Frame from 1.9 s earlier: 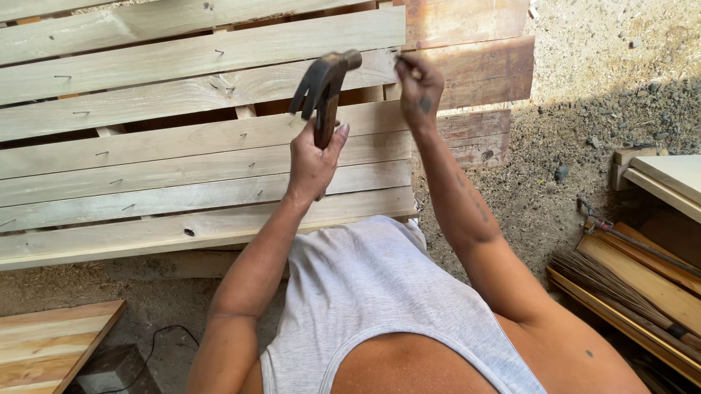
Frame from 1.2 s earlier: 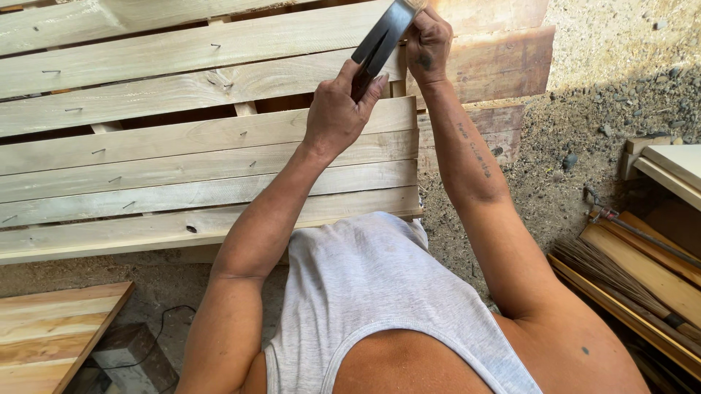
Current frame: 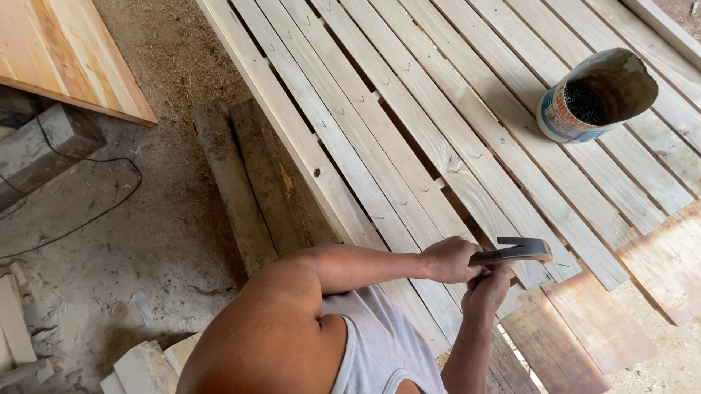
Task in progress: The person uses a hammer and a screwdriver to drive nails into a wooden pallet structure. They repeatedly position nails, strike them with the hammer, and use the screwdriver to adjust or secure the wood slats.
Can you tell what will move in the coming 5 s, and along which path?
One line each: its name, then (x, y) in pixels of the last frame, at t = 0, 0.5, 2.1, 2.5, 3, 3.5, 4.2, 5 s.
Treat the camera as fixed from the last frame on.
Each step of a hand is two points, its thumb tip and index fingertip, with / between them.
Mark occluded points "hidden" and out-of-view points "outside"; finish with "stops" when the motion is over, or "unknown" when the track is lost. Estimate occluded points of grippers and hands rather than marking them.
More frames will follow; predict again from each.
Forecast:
claw hammer with wooden handle: (510, 253) (490, 249) (520, 283) (500, 276) (477, 268) (490, 278) (498, 310) (410, 270)
small steel nail: hidden hidden hidden hidden (440, 299) (505, 298) (499, 297) hidden
left hand: (482, 269)/(478, 266) (475, 271)/(463, 268) (495, 296)/(495, 290) (466, 296)/(472, 286) (456, 287)/(450, 284) (478, 297)/(464, 290) (482, 307)/(475, 296) (391, 274)/(384, 264)
right hand: (511, 264)/(488, 255) (503, 289)/(501, 287) (519, 297)/(508, 276) (512, 291)/(487, 264) (446, 298)/(443, 293) (507, 303)/(505, 297) (502, 294)/(505, 292) (567, 105)/(578, 90)

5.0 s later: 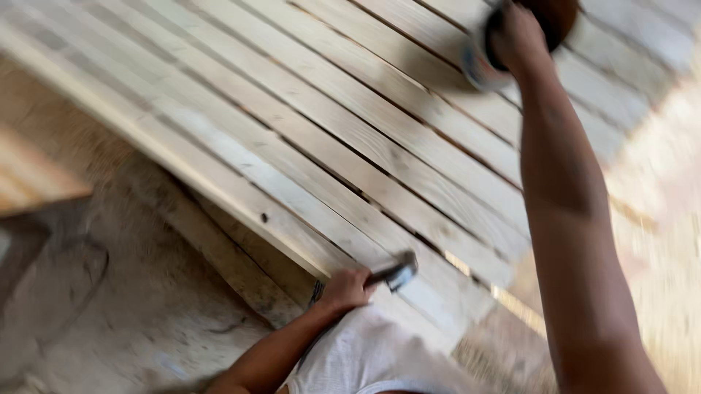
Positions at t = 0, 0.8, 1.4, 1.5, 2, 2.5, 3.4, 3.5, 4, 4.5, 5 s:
claw hammer with wooden handle: (392, 273) (395, 267) (388, 263) (387, 263) (433, 289) (469, 327) (416, 303) (416, 305) (427, 315) (445, 334) (440, 331)
left hand: (374, 284)/(365, 275) (379, 285)/(367, 277) (375, 279)/(365, 274) (378, 280)/(368, 275) (421, 309)/(405, 306) (452, 330)/(440, 324) (401, 323)/(386, 319) (402, 324)/(387, 319) (409, 333)/(395, 329) (423, 350)/(413, 342) (413, 336)/(409, 331)
right hand: (498, 37)/(504, 14) outside unknown

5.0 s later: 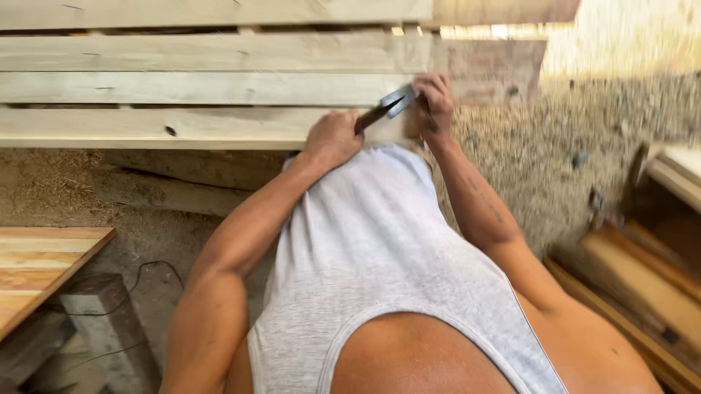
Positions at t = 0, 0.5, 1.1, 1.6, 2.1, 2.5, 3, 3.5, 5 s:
claw hammer with wooden handle: (387, 107) (281, 109) (151, 111) (42, 123) outside outside outside outside outside
left hand: (363, 132)/(357, 130) (283, 137)/(278, 145) (156, 141)/(161, 147) (62, 139)/(72, 143) outside outside outside outside outside
right hand: (414, 92)/(414, 87) (418, 15)/(416, 11) outside outside outside outside outside outside outside

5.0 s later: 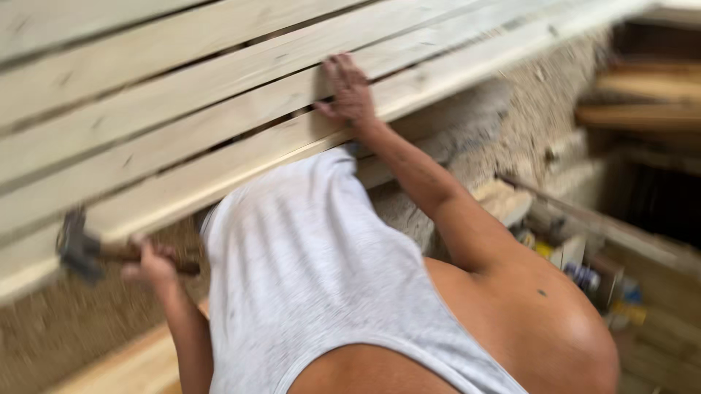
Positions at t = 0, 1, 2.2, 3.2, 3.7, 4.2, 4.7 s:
claw hammer with wooden handle: (104, 250) (93, 241) (100, 235) (108, 240) (107, 245) (122, 247) (117, 249)
left hand: (135, 231)/(141, 239) (127, 231)/(135, 238) (131, 225)/(144, 229) (139, 234)/(140, 237) (134, 238)/(125, 243) (145, 236)/(144, 243) (144, 238)/(118, 243)
right hand: (318, 105)/(328, 58) (313, 93)/(325, 55) (318, 87)/(326, 52) (331, 83)/(328, 58) outside outside outside

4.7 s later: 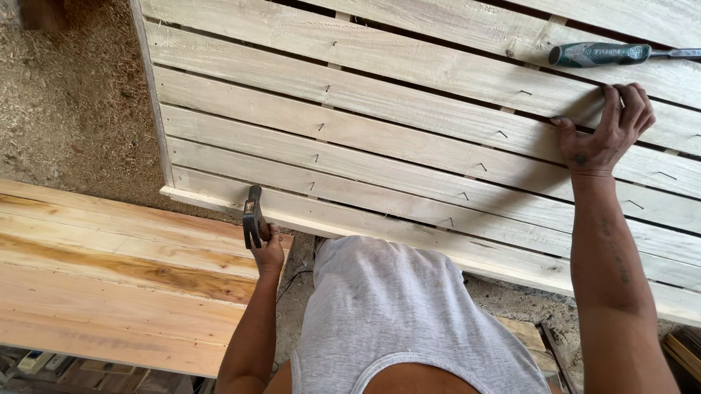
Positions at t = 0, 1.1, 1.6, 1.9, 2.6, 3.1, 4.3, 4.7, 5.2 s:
claw hammer with wooden handle: (255, 219) (303, 130) (265, 152) (312, 104) (346, 87) (288, 153) (355, 113) (357, 113) (371, 117)
left hand: (276, 224)/(258, 213) (341, 169)/(339, 176) (333, 166)/(331, 171) (348, 145)/(344, 143) (376, 144)/(370, 143) (359, 148)/(360, 157) (385, 140)/(360, 145) (387, 141)/(365, 147) (395, 144)/(387, 150)
right hand: (558, 117)/(603, 90) (570, 117)/(605, 94) (564, 117)/(604, 93) (562, 120)/(602, 98) (568, 116)/(608, 91) (568, 117)/(603, 93) outside outside (576, 96)/(623, 63)

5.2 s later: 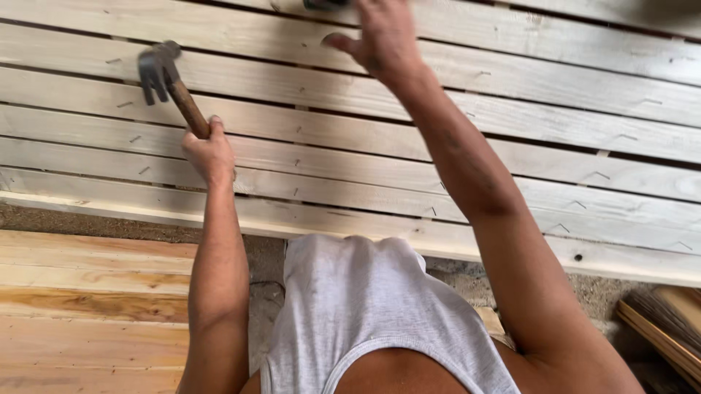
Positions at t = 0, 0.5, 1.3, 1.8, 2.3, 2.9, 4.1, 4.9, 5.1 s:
claw hammer with wooden handle: (175, 88) (171, 87) (179, 85) (174, 83) (193, 90) (267, 60) (252, 81) (391, 188) (397, 192)
green-handled screwdriver: (326, 3) (371, 21) (452, 53) (430, 70) (442, 45) (445, 35) (568, 230) (634, 150) (632, 144)
left hand: (213, 115)/(210, 122) (212, 117)/(214, 125) (214, 113)/(216, 120) (214, 114)/(214, 120) (230, 118)/(234, 131) (281, 121)/(277, 126) (263, 119)/(260, 126) (407, 232)/(404, 232) (417, 233)/(415, 233)

